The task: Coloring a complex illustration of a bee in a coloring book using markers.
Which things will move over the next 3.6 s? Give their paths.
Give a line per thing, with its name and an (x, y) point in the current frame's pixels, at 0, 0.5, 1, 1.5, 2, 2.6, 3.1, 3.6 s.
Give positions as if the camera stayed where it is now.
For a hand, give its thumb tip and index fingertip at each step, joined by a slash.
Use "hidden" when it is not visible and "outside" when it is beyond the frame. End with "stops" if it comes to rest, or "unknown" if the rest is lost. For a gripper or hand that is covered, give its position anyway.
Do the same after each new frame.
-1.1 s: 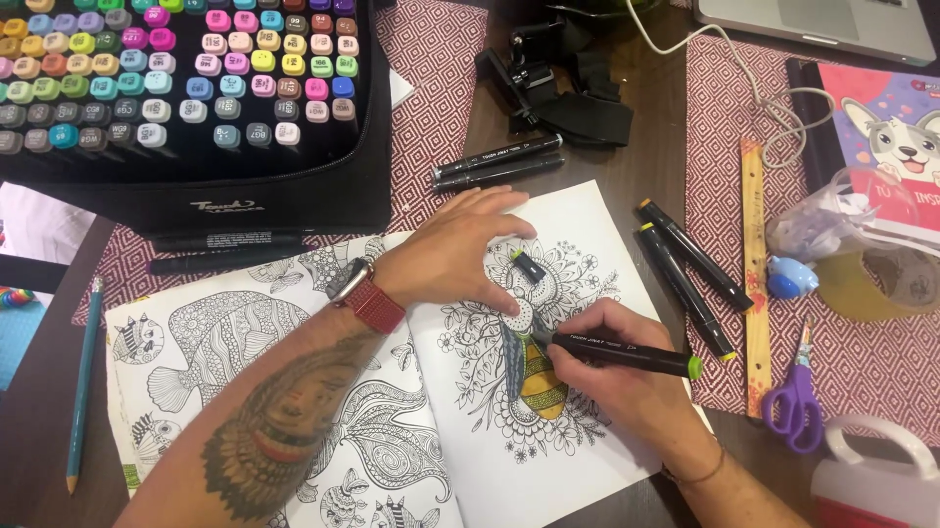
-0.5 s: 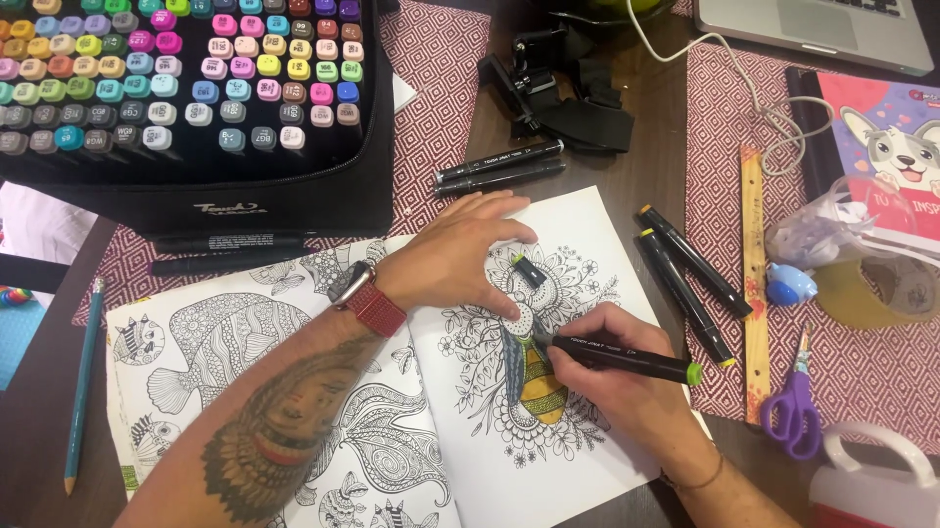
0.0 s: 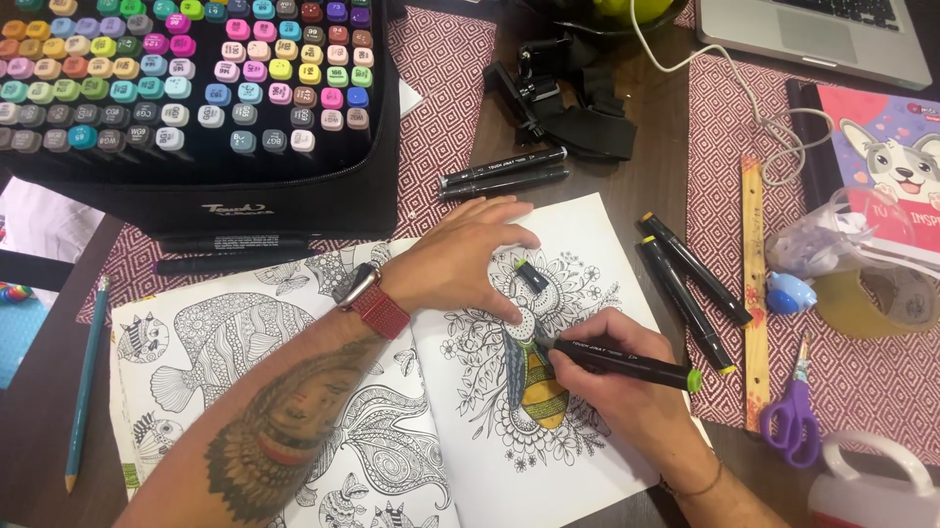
black marker with lime green end: (618, 362) (619, 365) (619, 365) (621, 363) (621, 364) (620, 368) (620, 370) (676, 330)
left hand: (510, 329)/(533, 248) (510, 330)/(534, 251) (509, 330)/(534, 251) (511, 330)/(535, 251) (509, 330)/(534, 251) (512, 331)/(535, 251) (515, 327)/(536, 250) (527, 295)/(506, 217)
right hand: (559, 365)/(566, 349) (557, 367)/(563, 352) (557, 365)/(564, 349) (559, 365)/(567, 351) (561, 368)/(568, 354) (557, 372)/(565, 356) (555, 374)/(561, 356) (609, 318)/(599, 309)

